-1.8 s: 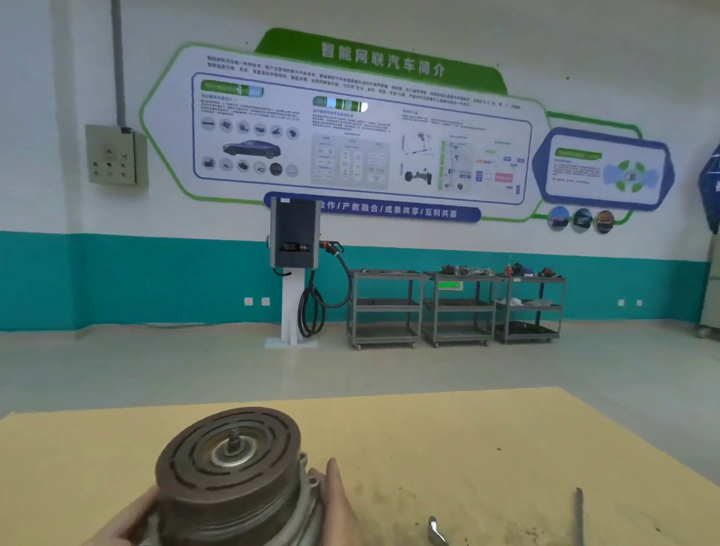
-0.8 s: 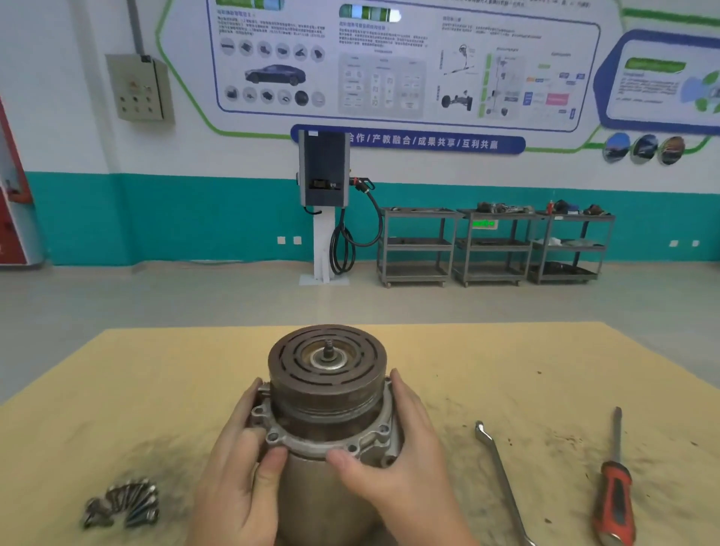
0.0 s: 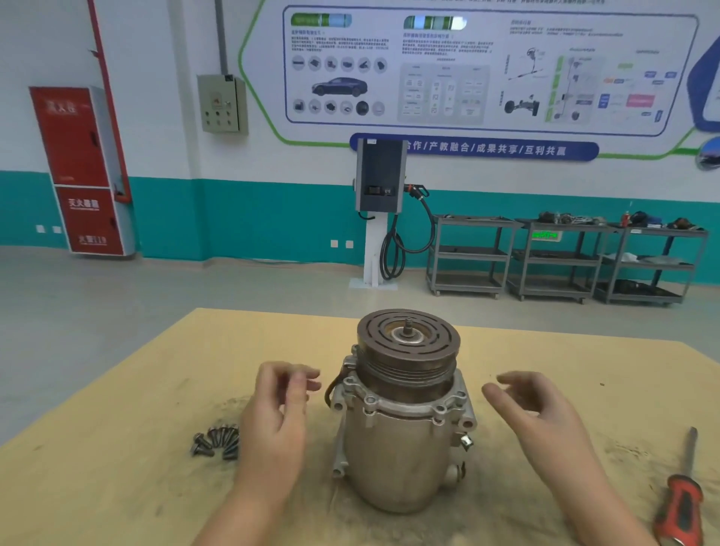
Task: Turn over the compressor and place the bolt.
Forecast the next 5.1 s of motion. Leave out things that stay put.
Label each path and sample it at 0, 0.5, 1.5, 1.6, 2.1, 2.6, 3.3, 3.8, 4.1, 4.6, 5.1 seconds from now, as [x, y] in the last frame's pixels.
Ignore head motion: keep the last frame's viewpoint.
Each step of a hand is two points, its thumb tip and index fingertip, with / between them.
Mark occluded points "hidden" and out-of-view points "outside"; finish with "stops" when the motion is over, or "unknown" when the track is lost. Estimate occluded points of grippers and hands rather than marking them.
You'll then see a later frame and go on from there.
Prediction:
short steel bolt: hidden hidden [261, 448] [257, 449] [320, 379] [369, 390] [369, 397] stops
short steel bolt: hidden hidden hidden hidden hidden hidden [278, 478] [279, 474] [317, 380] [352, 358] [351, 374]
left hand: [305, 367]/[313, 377] [230, 419]/[218, 409] [252, 430]/[267, 432] [250, 437]/[265, 435] [318, 379]/[319, 373] [364, 386]/[374, 382] [323, 368]/[334, 364] [281, 480]/[284, 469] [313, 374]/[318, 372] [352, 363]/[352, 354] [337, 375]/[356, 361]
right hand: [474, 396]/[490, 389] [524, 436]/[551, 466] [482, 399]/[488, 424] [487, 398]/[493, 426] [485, 409]/[486, 426] [393, 425]/[456, 353] [400, 428]/[448, 352] stops

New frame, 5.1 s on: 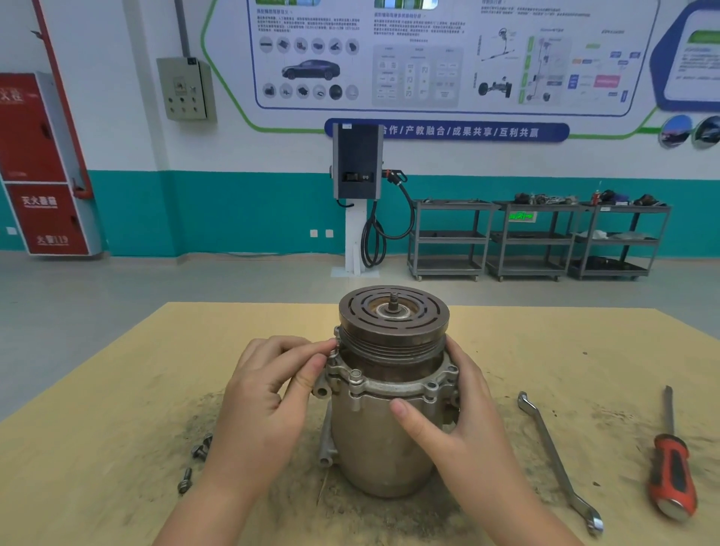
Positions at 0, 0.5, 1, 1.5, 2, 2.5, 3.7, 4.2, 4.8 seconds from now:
short steel bolt: [334, 353] [337, 354] [476, 342] stops
short steel bolt: hidden hidden [271, 438] [294, 385] [332, 334] [342, 338] [462, 377] stops
short steel bolt: hidden hidden hidden hidden hidden hidden hidden [324, 330] [344, 346]
left hand: [320, 358]/[340, 341] [334, 360]/[343, 346] [284, 443]/[285, 439] [295, 371]/[300, 373] [332, 331]/[331, 323] [338, 351]/[344, 347] [227, 446]/[205, 439] [318, 335]/[331, 332] [339, 331]/[361, 339]
right hand: [391, 412]/[439, 329] [403, 404]/[437, 330] [412, 393]/[436, 335] [442, 424]/[456, 333] [401, 408]/[439, 330] [422, 415]/[432, 334] [429, 404]/[435, 334] [422, 412]/[433, 336] [440, 417]/[431, 336]

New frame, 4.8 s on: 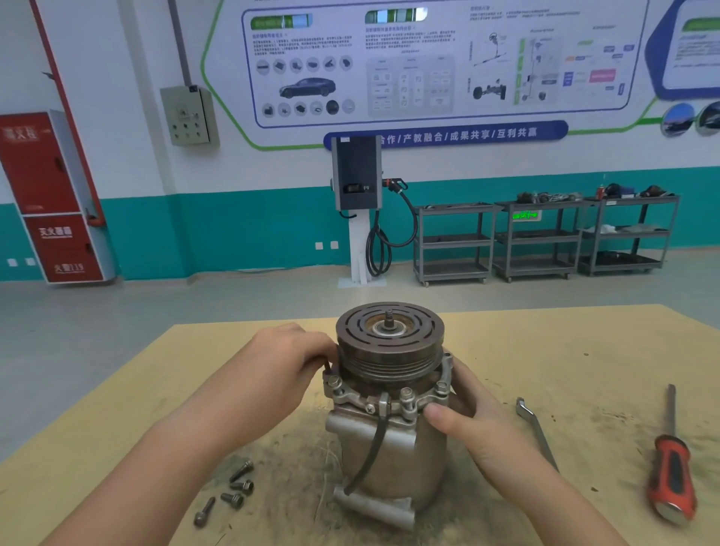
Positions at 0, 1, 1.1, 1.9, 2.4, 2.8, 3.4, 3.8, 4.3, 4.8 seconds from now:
metal compressor with pulley: [390, 411] [395, 407] [395, 407] [393, 408] [393, 409] [395, 408] [395, 409] [407, 401] stops
short steel bolt: [327, 365] [461, 385] stops
short steel bolt: hidden hidden hidden hidden [298, 390] [336, 368] [387, 386] stops
left hand: [324, 350]/[345, 356] [317, 360]/[341, 386] [282, 366]/[299, 380] [232, 489]/[229, 486] [294, 397]/[290, 388] [322, 377]/[341, 374] [287, 377]/[318, 351] [255, 498]/[257, 478] [266, 485]/[265, 475] [288, 440]/[290, 447]
right hand: [419, 431]/[418, 349] [470, 379]/[477, 325] [449, 406]/[463, 332] [412, 426]/[440, 345] [413, 428]/[437, 348] [413, 427]/[437, 349] [418, 426]/[439, 346] [458, 394]/[482, 328] [465, 386]/[474, 344] [462, 384]/[471, 347]

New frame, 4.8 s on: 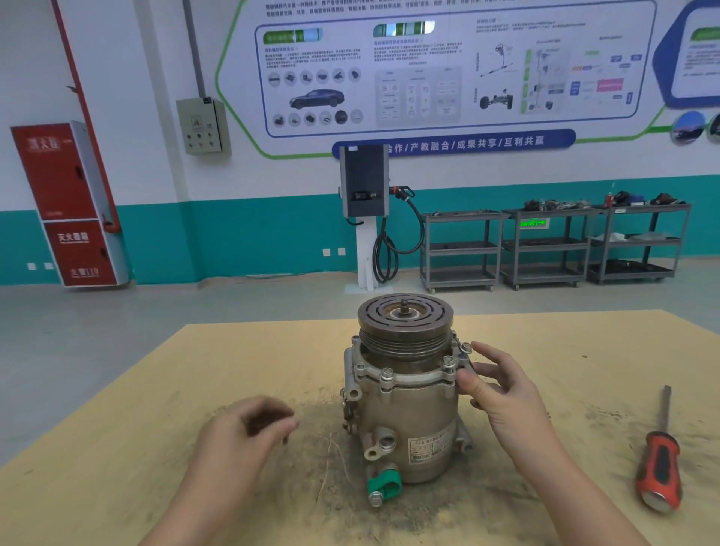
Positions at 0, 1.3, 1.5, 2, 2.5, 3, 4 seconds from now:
short steel bolt: [287, 433] [360, 360] stops
short steel bolt: hidden hidden [252, 455] [293, 388] [350, 343] [359, 358] [348, 355]
short steel bolt: hidden hidden hidden hidden [204, 479] [204, 479] [269, 399]
left hand: [294, 424]/[296, 430] [258, 430]/[275, 409] [255, 466]/[268, 442] [294, 383]/[298, 380] [346, 349]/[353, 339] [356, 365]/[371, 359] [257, 404]/[272, 399]
right hand: [457, 375]/[467, 342] [442, 377]/[458, 333] [385, 395]/[462, 333] [366, 396]/[475, 343] [422, 413]/[473, 320] [423, 410]/[472, 323] [359, 424]/[455, 339]

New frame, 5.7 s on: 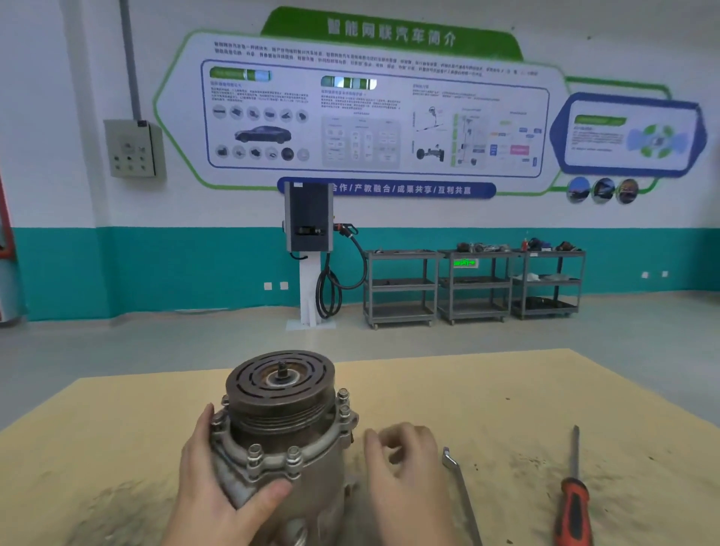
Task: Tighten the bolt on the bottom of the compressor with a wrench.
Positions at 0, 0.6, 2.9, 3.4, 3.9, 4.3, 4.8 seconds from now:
metal compressor with pulley: [283, 462] [276, 468] [265, 486] [270, 483] stops
silver offset ring wrench: [467, 507] [435, 457] [416, 450] [393, 424] outside [385, 495] [393, 426]
short steel bolt: [294, 456] [294, 456] [294, 456] [294, 456] [291, 467] [300, 459] [309, 452]
left hand: [299, 506]/[226, 396] [261, 452]/[221, 396] [294, 497]/[212, 424] [298, 495]/[212, 425] [285, 504]/[210, 402] unknown
right hand: [355, 440]/[366, 448] [431, 431]/[430, 457] [391, 414]/[387, 406] [387, 412]/[385, 394] [359, 465]/[323, 493] unknown

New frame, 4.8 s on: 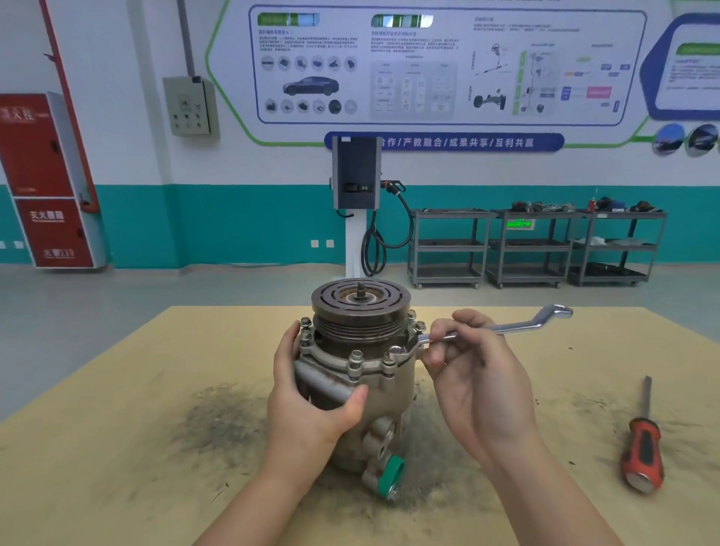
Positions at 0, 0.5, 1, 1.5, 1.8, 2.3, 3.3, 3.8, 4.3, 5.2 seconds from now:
silver offset ring wrench: [481, 332] [472, 335] [495, 362] [325, 383] [498, 339] [468, 319] [464, 320] [502, 374] [317, 385] [507, 387]
left hand: [369, 397]/[310, 322] [380, 399]/[301, 323] [381, 400]/[304, 327] [361, 386]/[309, 322] [379, 398]/[305, 326] [380, 402]/[309, 329] [379, 401]/[310, 331] [381, 394]/[295, 322] [357, 386]/[302, 325] [372, 394]/[299, 324]
right hand: [452, 327]/[457, 315] [441, 332]/[442, 319] [462, 351]/[472, 331] [322, 379]/[321, 366] [475, 332]/[477, 314] [460, 309]/[455, 301] [455, 312]/[453, 307] [476, 357]/[482, 353] [311, 366]/[319, 364] [494, 348]/[471, 356]

